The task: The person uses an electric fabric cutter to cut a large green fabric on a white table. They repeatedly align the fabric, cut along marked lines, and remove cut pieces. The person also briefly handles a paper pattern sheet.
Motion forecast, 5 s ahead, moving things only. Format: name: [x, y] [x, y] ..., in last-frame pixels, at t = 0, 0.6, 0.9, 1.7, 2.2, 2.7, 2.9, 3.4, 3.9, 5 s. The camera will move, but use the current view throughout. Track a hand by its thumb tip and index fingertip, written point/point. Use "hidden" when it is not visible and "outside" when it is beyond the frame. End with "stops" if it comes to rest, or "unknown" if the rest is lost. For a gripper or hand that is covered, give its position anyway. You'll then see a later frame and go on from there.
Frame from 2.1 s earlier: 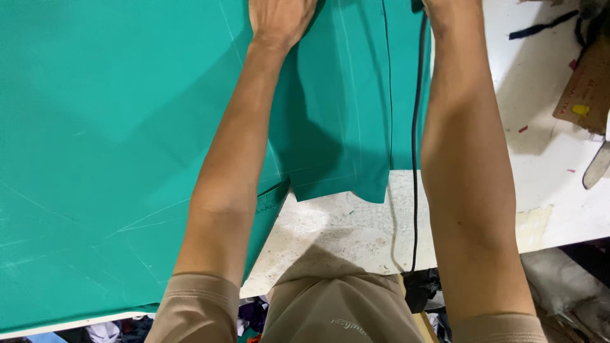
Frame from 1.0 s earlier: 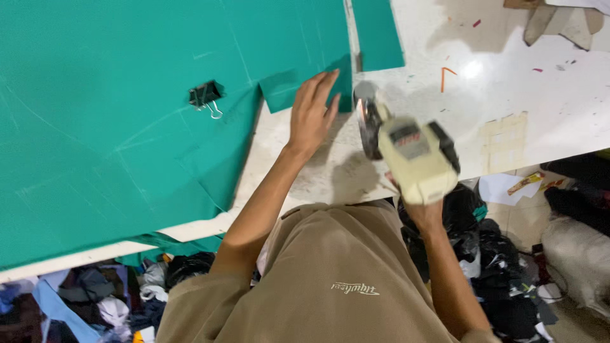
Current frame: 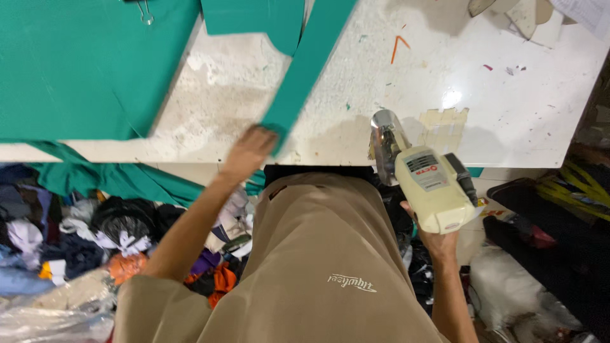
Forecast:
cream electric fabric cutter: [429, 185] [407, 176] [405, 169] [406, 150] [404, 144] [400, 136] [395, 131] [385, 118] [386, 101] [415, 68]
long curved green fabric strip: [310, 59] [264, 97] [256, 101] [257, 103] [255, 104] [253, 106] [253, 106] [247, 107] [251, 106] [228, 127]
left hand: [262, 145]/[274, 135] [292, 119]/[301, 101] [321, 98]/[330, 77] [319, 95]/[324, 75] unknown
right hand: [402, 206]/[413, 195] [388, 199]/[396, 186] [383, 192]/[386, 182] [379, 181]/[388, 165] [376, 170]/[380, 159] [370, 163]/[376, 151] [365, 159]/[373, 147] [353, 148]/[363, 144] [350, 133]/[362, 130] [391, 101]/[416, 82]

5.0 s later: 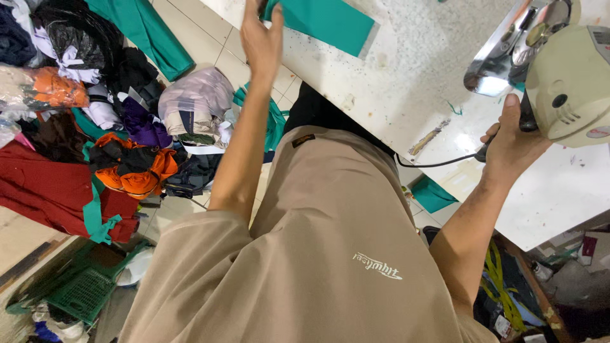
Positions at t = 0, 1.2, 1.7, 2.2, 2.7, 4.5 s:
cream electric fabric cutter: [564, 81] [509, 150] [494, 156] [531, 117] [535, 81] [529, 59]
long curved green fabric strip: [319, 19] hidden hidden outside outside hidden
small green fabric offcut: hidden outside [450, 42] hidden hidden hidden
left hand: [284, 3]/outside outside [440, 28]/[453, 24] [353, 68]/[356, 43] outside outside
right hand: [511, 101]/[544, 95] [470, 163]/[486, 155] [459, 168]/[465, 165] [490, 134]/[504, 123] [507, 113]/[531, 86] [506, 83]/[525, 61]

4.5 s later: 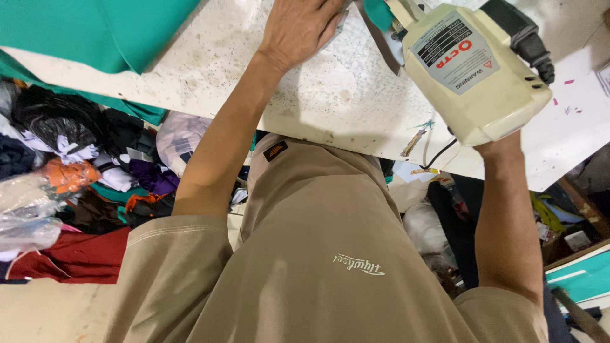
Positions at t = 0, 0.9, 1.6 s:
cream electric fabric cutter: [469, 71] [427, 75] [406, 58]
left hand: [337, 17]/outside [331, 5]/outside [339, 3]/outside
right hand: [454, 100]/[465, 75] [385, 99]/[393, 87] [345, 77]/[355, 89]

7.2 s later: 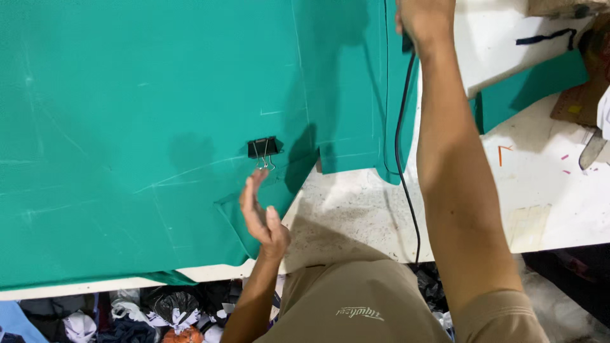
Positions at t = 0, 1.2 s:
green fabric strip with rounded corner: [400, 91] [387, 121]
left hand: [269, 204]/[247, 177] [379, 148]/[385, 131]

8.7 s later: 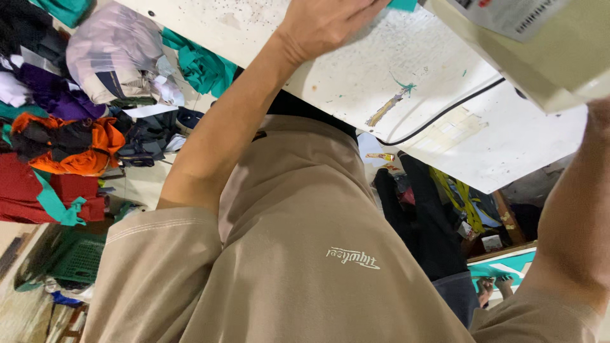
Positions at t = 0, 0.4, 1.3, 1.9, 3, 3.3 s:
cream electric fabric cutter: [534, 38] outside [580, 48] [524, 74] [419, 70] [425, 68]
green fabric strip with rounded corner: [402, 5] outside outside outside outside outside
left hand: [362, 10]/outside [359, 20]/outside outside outside unknown
right hand: [539, 37]/[563, 16] [534, 39]/[559, 21] [504, 86]/[506, 105] [462, 94]/[467, 100] [402, 107]/[420, 90] [404, 112]/[419, 97]

